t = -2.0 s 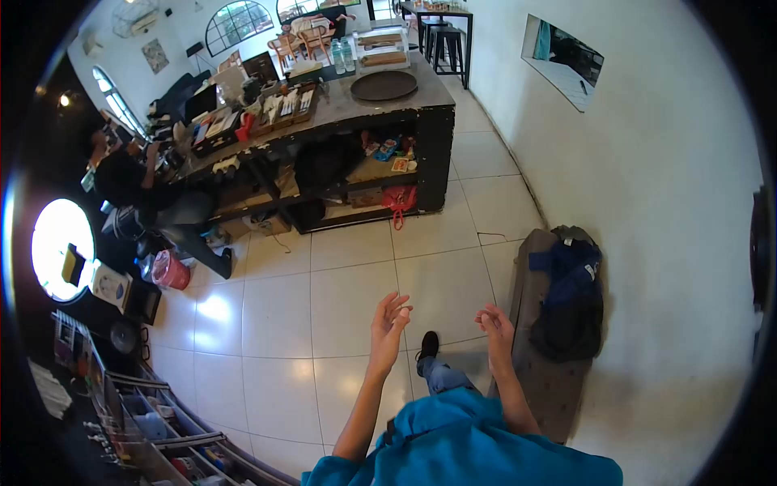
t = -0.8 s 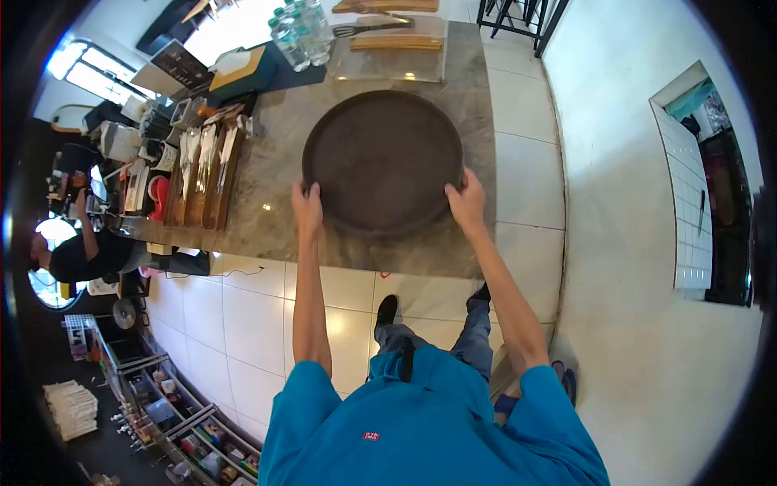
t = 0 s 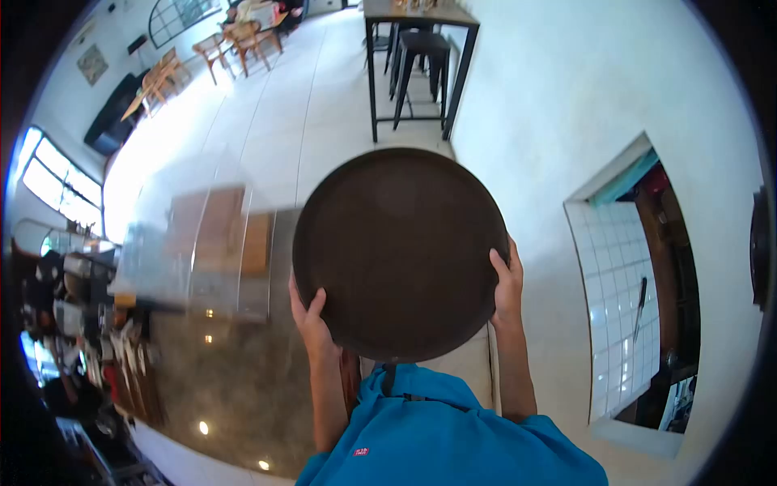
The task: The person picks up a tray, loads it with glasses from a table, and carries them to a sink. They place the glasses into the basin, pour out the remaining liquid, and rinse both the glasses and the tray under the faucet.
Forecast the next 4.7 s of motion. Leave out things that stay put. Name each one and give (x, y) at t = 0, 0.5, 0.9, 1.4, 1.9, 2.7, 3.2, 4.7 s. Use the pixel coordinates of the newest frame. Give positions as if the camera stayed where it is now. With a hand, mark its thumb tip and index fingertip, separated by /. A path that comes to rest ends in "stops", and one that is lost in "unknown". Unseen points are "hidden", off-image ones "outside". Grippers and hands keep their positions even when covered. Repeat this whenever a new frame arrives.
round dark brown serving tray: (401, 254) (400, 100) (375, 41) (353, 18) (360, 18) (379, 21) stops
shot glass with a little pale drink: hidden (427, 1) (427, 1) (427, 1) (427, 1) (427, 1) (427, 1) (404, 2)
left hand: (323, 289)/(304, 265) (339, 93)/(334, 90) (332, 38)/(330, 41) (324, 7)/(328, 9) (348, 6)/(354, 8) (364, 7)/(371, 9) (357, 6)/(367, 4) (383, 4)/outside
right hand: (495, 249)/(496, 230) (472, 101)/(472, 101) (423, 32)/(423, 34) (390, 7)/(395, 14) (404, 0)/(420, 1) outside (395, 1)/(409, 2) (400, 7)/(411, 6)

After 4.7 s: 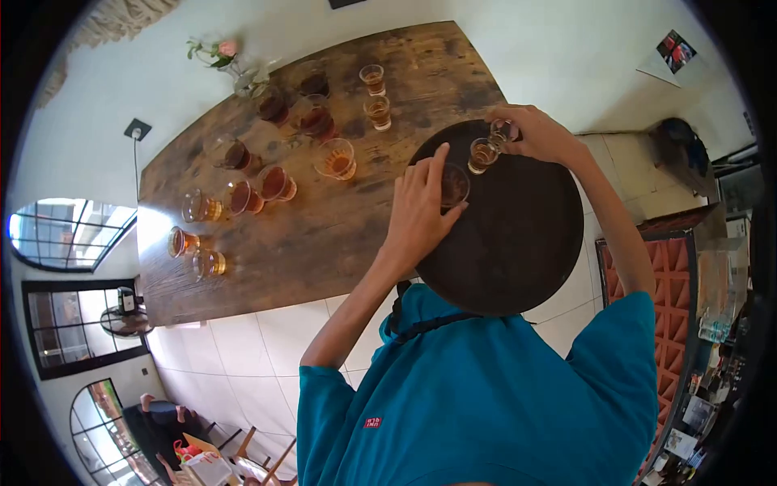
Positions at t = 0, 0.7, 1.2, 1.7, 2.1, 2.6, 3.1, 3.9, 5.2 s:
shot glass with amber drink: (378, 112) (379, 102) (396, 95) (489, 223) (502, 193) (500, 187) (497, 189) stops
shot glass with amber drink: (373, 80) (371, 76) (476, 59) (531, 176) (520, 173) stops
ribbed glass with amber drink: (336, 159) (336, 159) (336, 159) (336, 159) (336, 159) (336, 159) (328, 162) (361, 159) (540, 155)
glass with dark red drink: (278, 185) (278, 185) (278, 185) (278, 185) (278, 185) (278, 185) (276, 181) (269, 178) (469, 241)
left hand: (461, 209)/(442, 146) (387, 115)/(364, 99) (415, 104)/(389, 81) (497, 238)/(490, 211) (505, 208)/(494, 185) (513, 220)/(501, 176) (287, 194)/(257, 153) (284, 193)/(249, 128) (478, 259)/(465, 198)
right hand: (506, 152)/(491, 122) (375, 88)/(353, 69) (485, 71)/(459, 34) (532, 187)/(525, 157) (523, 181)/(517, 154) (531, 188)/(526, 151) (335, 181)/(334, 131) (362, 178)/(347, 107) (547, 172)/(530, 125)

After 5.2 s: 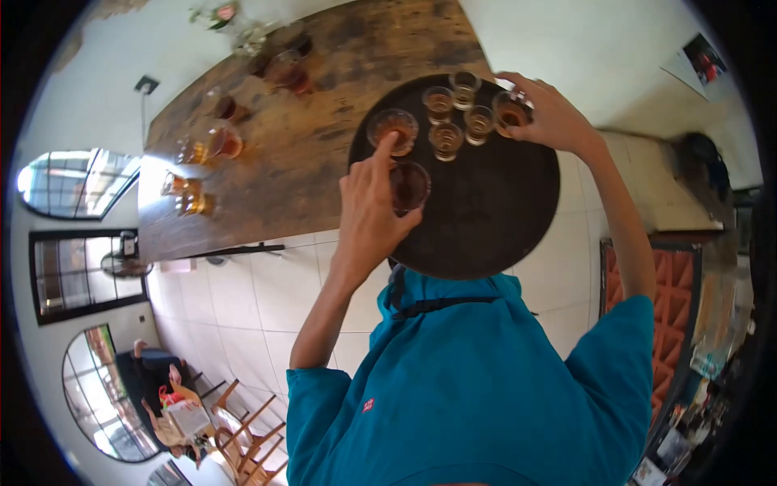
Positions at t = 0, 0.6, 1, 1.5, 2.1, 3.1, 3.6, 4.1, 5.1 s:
glass with reddish-brown drink: (176, 185) (176, 185) (176, 185) (172, 182) (161, 213) (484, 225) (472, 211) stops
smooth tumbler with yellow-amber drink: (192, 203) (192, 203) (192, 203) (183, 204) (186, 204) (543, 171) (516, 166) (509, 164) (504, 165)
left hand: (415, 208)/(393, 136) (389, 219)/(327, 144) (156, 212)/(136, 212) (184, 181)/(175, 173) (174, 209)/(162, 200) (500, 249)/(475, 207) (489, 228)/(461, 192) (486, 234)/(461, 199) (335, 191)/(325, 178)
right hand: (515, 128)/(497, 77) (519, 131)/(513, 69) (257, 166)/(234, 124) (178, 219)/(165, 176) (186, 234)/(159, 171) (539, 200)/(549, 121) (517, 196)/(513, 119) (513, 197)/(505, 130) (555, 189)/(566, 176)

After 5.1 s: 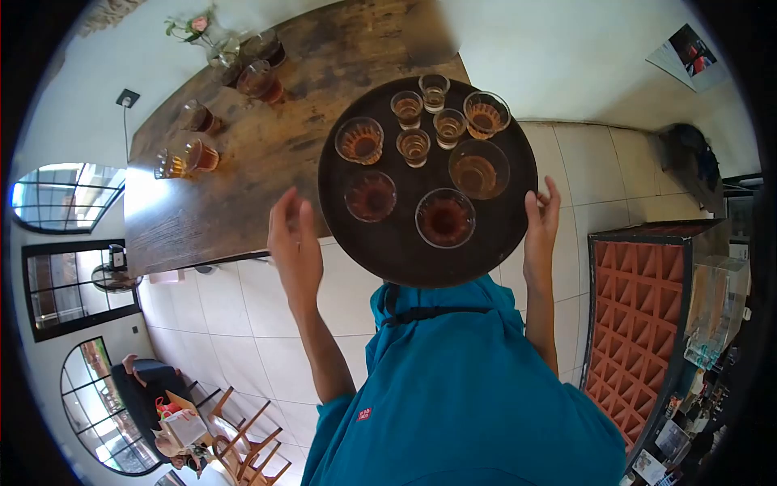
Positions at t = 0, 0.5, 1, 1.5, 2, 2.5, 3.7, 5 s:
round dark brown serving tray: (427, 181) (429, 181) (456, 181) (578, 171) (657, 157) (693, 134) (748, 208) (736, 342)
shot glass with amber drink: (407, 109) (409, 110) (448, 104) (589, 104) (664, 111) (702, 113) hidden (740, 344)
shot glass with a little pale drink: (433, 92) (434, 91) (475, 88) (607, 99) (673, 111) (709, 119) hidden (739, 350)
ribbed glass with orange-brown drink: (359, 141) (365, 144) (394, 135) (547, 112) (648, 110) (692, 102) hidden (743, 335)
shot glass with amber drink: (414, 147) (419, 149) (453, 148) (585, 141) (662, 132) (700, 126) (752, 205) (738, 342)
shot glass with amber drink: (449, 128) (450, 127) (490, 127) (618, 135) (678, 134) (710, 132) hidden (737, 349)
ribbed glass with amber drink: (486, 115) (487, 114) (526, 120) (636, 137) (686, 138) (716, 143) hidden (735, 357)
glass with dark red drink: (370, 196) (378, 201) (404, 199) (550, 174) (648, 144) (690, 120) (749, 194) (740, 332)
glass with reddish-brown drink: (446, 219) (457, 227) (480, 241) (580, 228) (652, 186) (695, 162) (746, 213) (735, 342)
smooth tumbler with yellow-amber drink: (478, 169) (485, 178) (517, 187) (618, 187) (674, 166) (708, 158) (750, 222) (734, 351)
left hand: (305, 205)/(295, 192) (337, 134)/(327, 139) (363, 121)/(355, 123) (513, 93)/(501, 94) (624, 92)/(617, 92) (682, 87)/(678, 85) (749, 184)/(749, 182) (743, 330)/(742, 328)
right hand: (532, 192)/(545, 177) (532, 187)/(531, 176) (563, 201)/(560, 187) (646, 210)/(642, 198) (693, 190)/(689, 182) (714, 178)/(712, 177) (752, 236)/(750, 237) (732, 360)/(730, 361)

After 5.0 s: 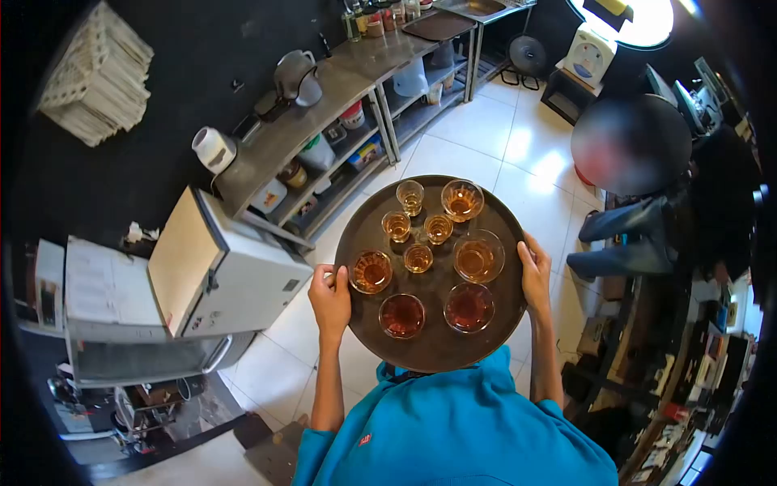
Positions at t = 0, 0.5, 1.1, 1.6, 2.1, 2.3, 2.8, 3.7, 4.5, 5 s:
round dark brown serving tray: (432, 273) (458, 83) (461, 33) (453, 26) (445, 29) stops
shot glass with amber drink: (397, 226) (434, 56) (441, 18) (434, 20) (428, 23) (428, 23) (429, 17) stops
shot glass with a little pale drink: (410, 197) (439, 47) (442, 15) (430, 18) (423, 22) stops
ribbed glass with orange-brown drink: (370, 272) (423, 90) (436, 37) (439, 35) (435, 38) (435, 38) (434, 31) (436, 6) (463, 24) (462, 25)
shot glass with amber drink: (418, 258) (451, 72) (454, 27) (447, 24) (441, 27) (441, 27) (440, 19) stops
shot glass with amber drink: (437, 230) (459, 58) (456, 20) (444, 18) (437, 21) stops
ribbed glass with amber drink: (461, 200) (467, 42) (461, 10) (443, 9) (434, 13) stops
glass with dark red drink: (402, 316) (447, 99) (456, 39) (458, 32) (453, 34) (453, 33) (451, 25) stops
glass with reddish-brown drink: (469, 307) (489, 95) (480, 37) (469, 26) (463, 27) (462, 27) (459, 19) stops
smooth tumbler with yellow-amber drink: (478, 258) (485, 69) (475, 24) (459, 17) (451, 19) (450, 19) (449, 10) (474, 2) (485, 19) (484, 19)
left hand: (342, 267)/(338, 273) (401, 79)/(397, 82) (428, 31)/(424, 31) (434, 35)/(428, 37) (429, 36)/(426, 37) (430, 36)/(427, 36) (441, 29)/(426, 21) (444, 2)/outside (469, 20)/(460, 19) (470, 23)/(460, 21)
right hand: (520, 243)/(514, 232) (507, 66)/(506, 69) (489, 22)/(490, 26) (465, 11)/(464, 13) (456, 15)/(455, 16) (456, 15)/(454, 15) (459, 11)/(445, 4) (473, 6)/(471, 2) (484, 22)/(484, 16) (484, 23)/(484, 15)

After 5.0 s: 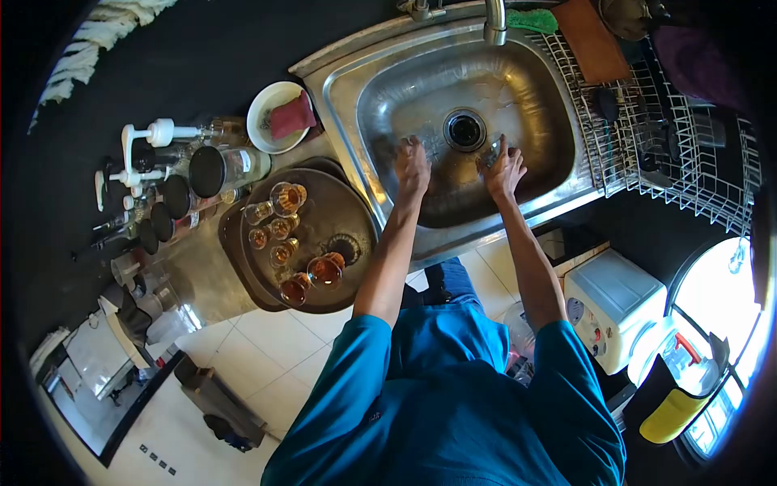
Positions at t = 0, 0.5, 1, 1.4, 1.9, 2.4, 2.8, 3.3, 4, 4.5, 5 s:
ribbed glass with orange-brown drink: (421, 143) (434, 173) stops
ribbed glass with amber drink: (288, 198) (288, 198) (288, 198) (288, 198) (288, 198) (288, 198) (288, 198) (288, 198) (288, 198) (293, 195) (473, 116)
glass with dark red drink: (295, 289) (295, 289) (293, 290) (295, 289) (309, 255) (395, 139) (409, 133) (402, 134) (399, 147) stops
glass with reddish-brown drink: (325, 270) (325, 270) (324, 268) (406, 179) (497, 116) (514, 121) (513, 127) (510, 129) (482, 145) (482, 145) hidden
left hand: (431, 164)/(414, 140) (333, 290)/(314, 282) (310, 285)/(267, 288) (308, 281)/(290, 282) (329, 249)/(300, 242) (409, 151)/(386, 130) (415, 144)/(402, 126) (419, 143)/(408, 130) (386, 199)/(377, 191) (296, 256)/(266, 256) (296, 252)/(282, 253)
right hand: (481, 164)/(504, 136) (410, 218)/(417, 179) (326, 283)/(316, 250) (389, 200)/(408, 157) (490, 127)/(501, 102) (510, 134)/(516, 108) (507, 137)/(519, 115) (502, 140)/(519, 116) (355, 169)/(350, 128) (302, 209)/(287, 178) (469, 129)/(476, 99)

